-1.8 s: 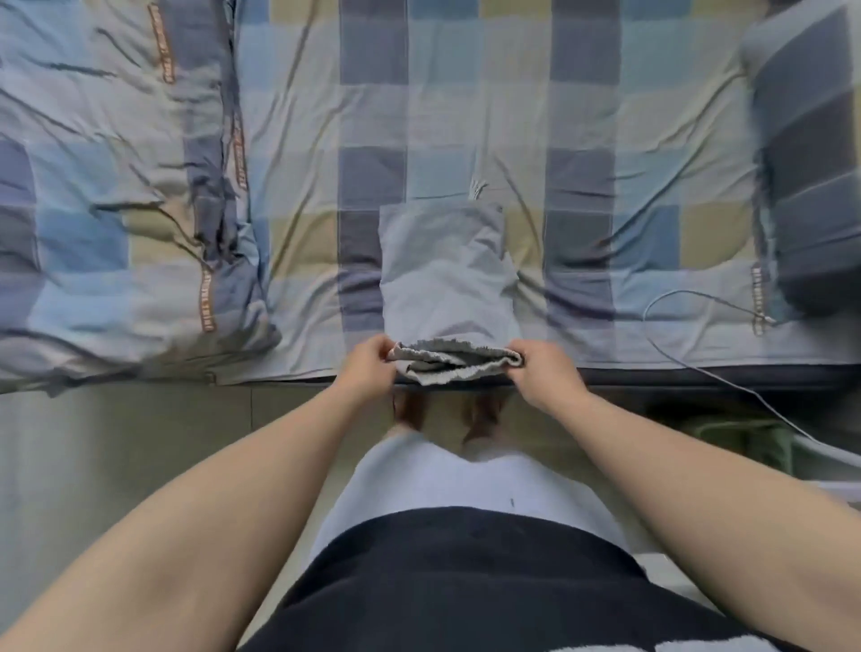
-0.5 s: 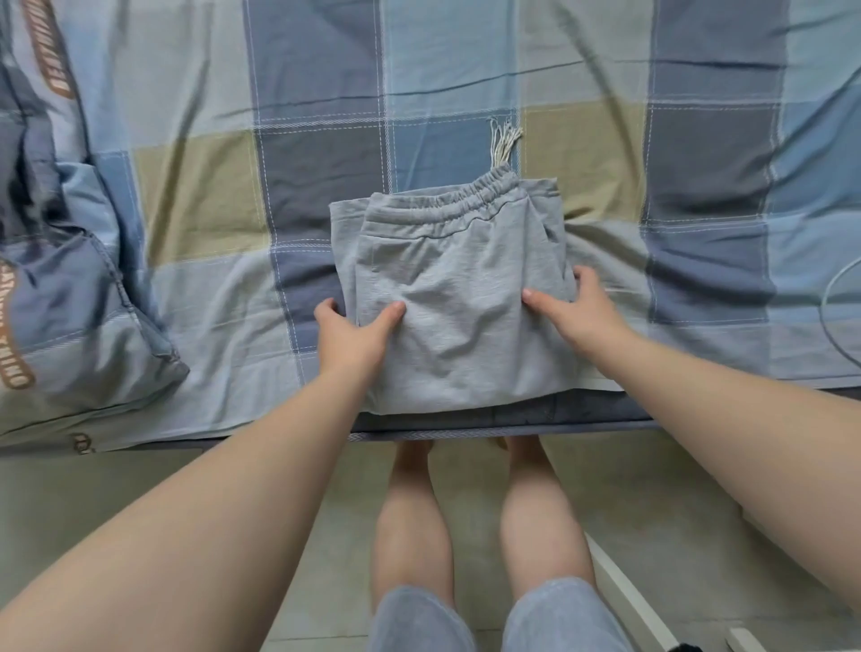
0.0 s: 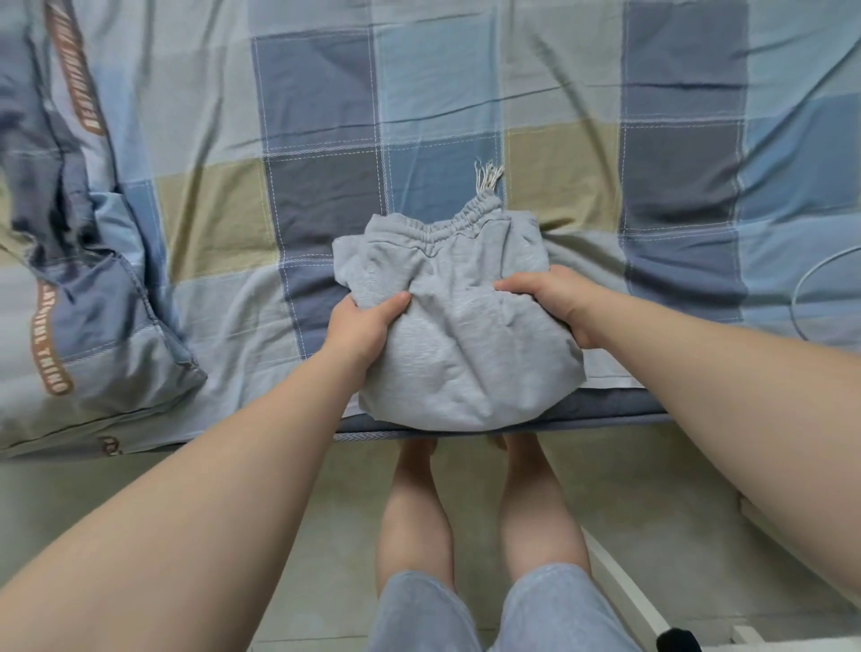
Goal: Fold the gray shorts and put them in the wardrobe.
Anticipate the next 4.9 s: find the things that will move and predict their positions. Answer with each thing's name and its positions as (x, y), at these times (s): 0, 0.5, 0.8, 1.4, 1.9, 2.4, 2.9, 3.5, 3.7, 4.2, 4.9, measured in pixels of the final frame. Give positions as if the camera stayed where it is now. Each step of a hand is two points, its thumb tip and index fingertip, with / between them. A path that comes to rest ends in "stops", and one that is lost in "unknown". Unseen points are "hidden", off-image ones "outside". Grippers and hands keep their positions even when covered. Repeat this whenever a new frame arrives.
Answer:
gray shorts: (460, 320) (573, 419) hidden hidden hidden hidden outside outside outside outside outside
left hand: (406, 293)/(390, 293) (424, 351)/(395, 336) unknown
right hand: (494, 288)/(497, 288) (711, 361)/(674, 340) unknown

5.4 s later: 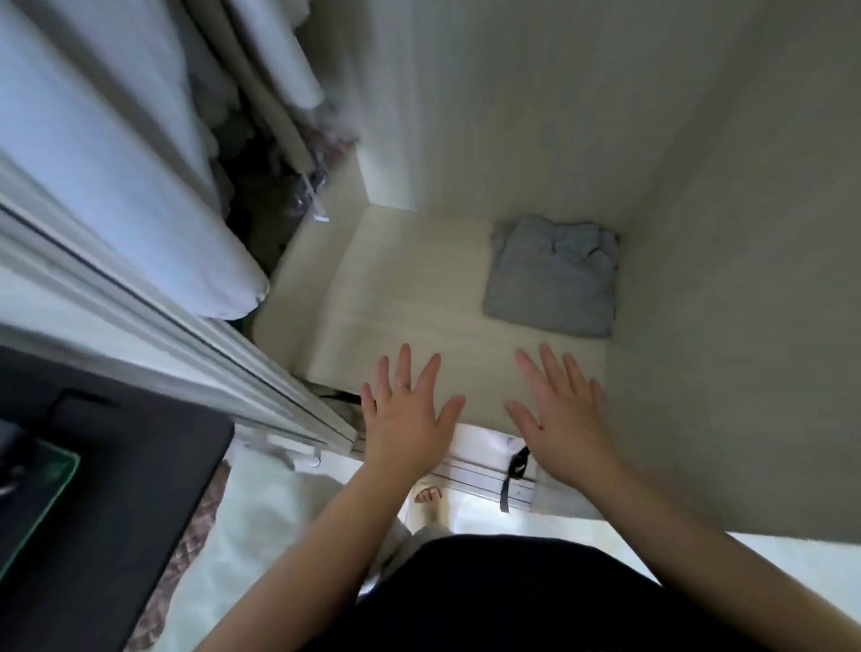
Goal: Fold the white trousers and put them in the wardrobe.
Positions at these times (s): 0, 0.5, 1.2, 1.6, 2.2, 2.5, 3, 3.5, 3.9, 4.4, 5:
white trousers: (249, 544) (249, 544) outside outside hidden hidden hidden hidden hidden hidden hidden
left hand: (457, 394)/(433, 353) (397, 634)/(367, 589) outside outside unknown
right hand: (511, 398)/(522, 349) (440, 573)/(421, 503) (326, 630)/(333, 618) outside unknown

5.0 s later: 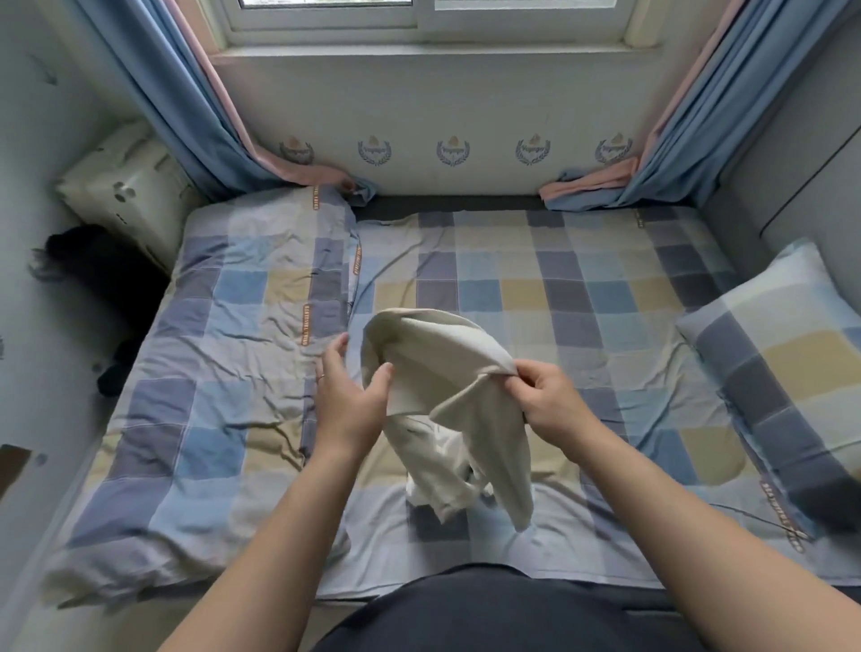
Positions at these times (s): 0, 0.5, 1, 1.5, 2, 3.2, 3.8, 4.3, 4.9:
white trousers: (451, 403) (491, 416) (461, 418) (499, 428) (476, 397) (519, 437) (516, 444) (490, 373) (454, 230)
left hand: (386, 364)/(354, 338) (472, 378)/(469, 386) (440, 337)/(451, 331) (513, 400)/(484, 370) (438, 360)/(448, 357) (482, 338)/(489, 341) (447, 316)/(459, 318) (354, 230)/(363, 223) (180, 50)/(171, 35)
right hand: (502, 376)/(487, 386) (510, 336)/(497, 329) (486, 440)/(482, 426) (536, 324)/(517, 319) (568, 332)/(566, 324) (506, 340)/(531, 363) (540, 363)/(527, 353) (640, 314)/(624, 314) (744, 10)/(732, 26)

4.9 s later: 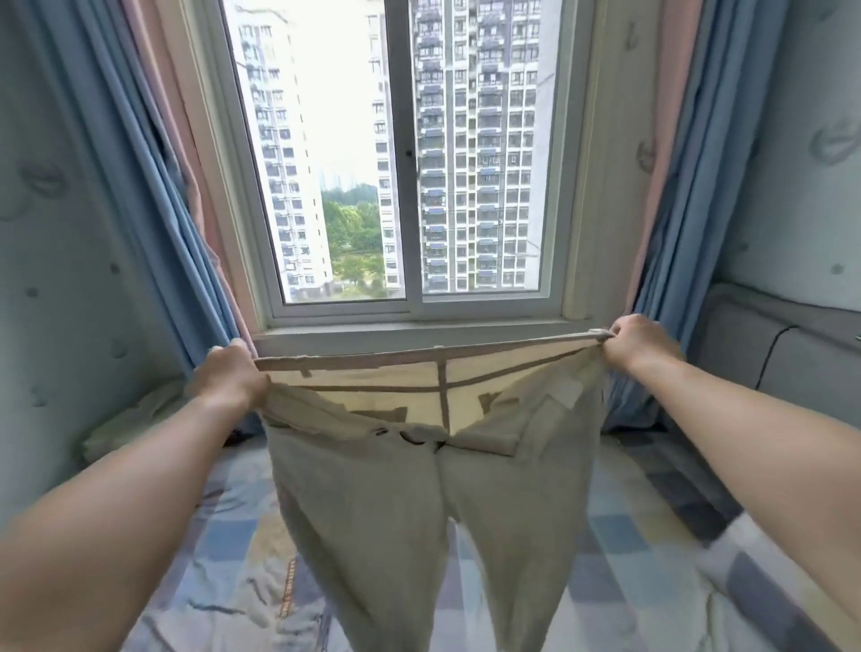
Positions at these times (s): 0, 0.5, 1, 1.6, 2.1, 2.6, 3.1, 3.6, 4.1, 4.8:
white trousers: (441, 497) (417, 341) (389, 220) (389, 182) (392, 256) (393, 244) (451, 229) (402, 248) (322, 212) hidden
left hand: (249, 378)/(246, 370) (173, 193)/(212, 201) (147, 7)/outside outside (165, 125)/(197, 146) (351, 81)/(368, 84) (410, 116)/(419, 106) (343, 69)/(352, 58) (206, 36)/(214, 20) unknown
right hand: (613, 345)/(610, 351) (617, 157)/(597, 149) (590, 3)/outside outside (540, 61)/(551, 64) (440, 32)/(426, 29) outside (441, 186)/(430, 209) (376, 2)/(407, 47) unknown

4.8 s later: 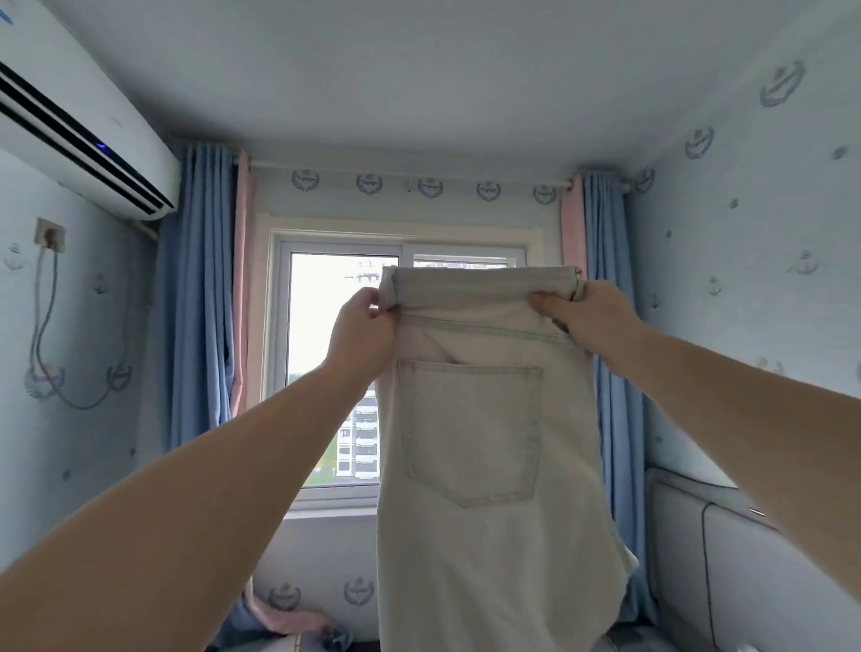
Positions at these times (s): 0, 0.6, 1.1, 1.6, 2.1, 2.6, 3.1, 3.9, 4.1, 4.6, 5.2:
white trousers: (491, 484) outside outside outside outside outside outside outside outside outside outside
left hand: (386, 311)/(397, 305) (301, 379)/(318, 374) outside outside outside outside outside outside outside outside outside
right hand: (530, 295)/(546, 315) (513, 351)/(533, 382) outside outside outside outside outside outside outside outside outside

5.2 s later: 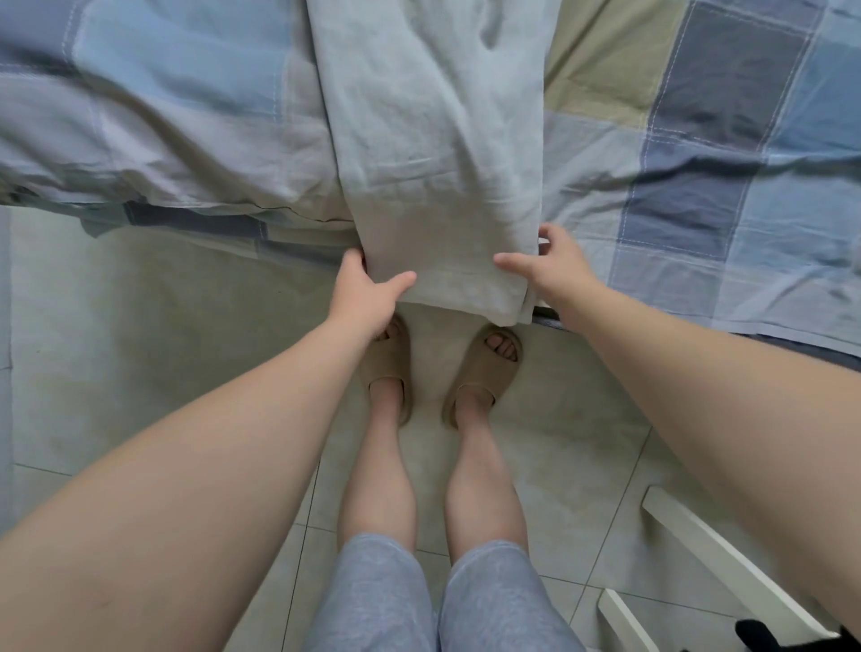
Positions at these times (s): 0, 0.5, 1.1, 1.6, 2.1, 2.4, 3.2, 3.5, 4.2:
white trousers: (437, 134) (448, 116) (389, 162) (340, 318) (309, 417) (311, 232) outside (419, 57) (416, 10)
left hand: (410, 275)/(378, 257) (400, 322)/(401, 311) (279, 493)/(282, 436) outside outside outside outside outside (319, 58)/(242, 6)
right hand: (496, 258)/(523, 236) (506, 312)/(511, 312) (451, 543)/(486, 523) outside outside outside outside outside (491, 60)/(548, 78)

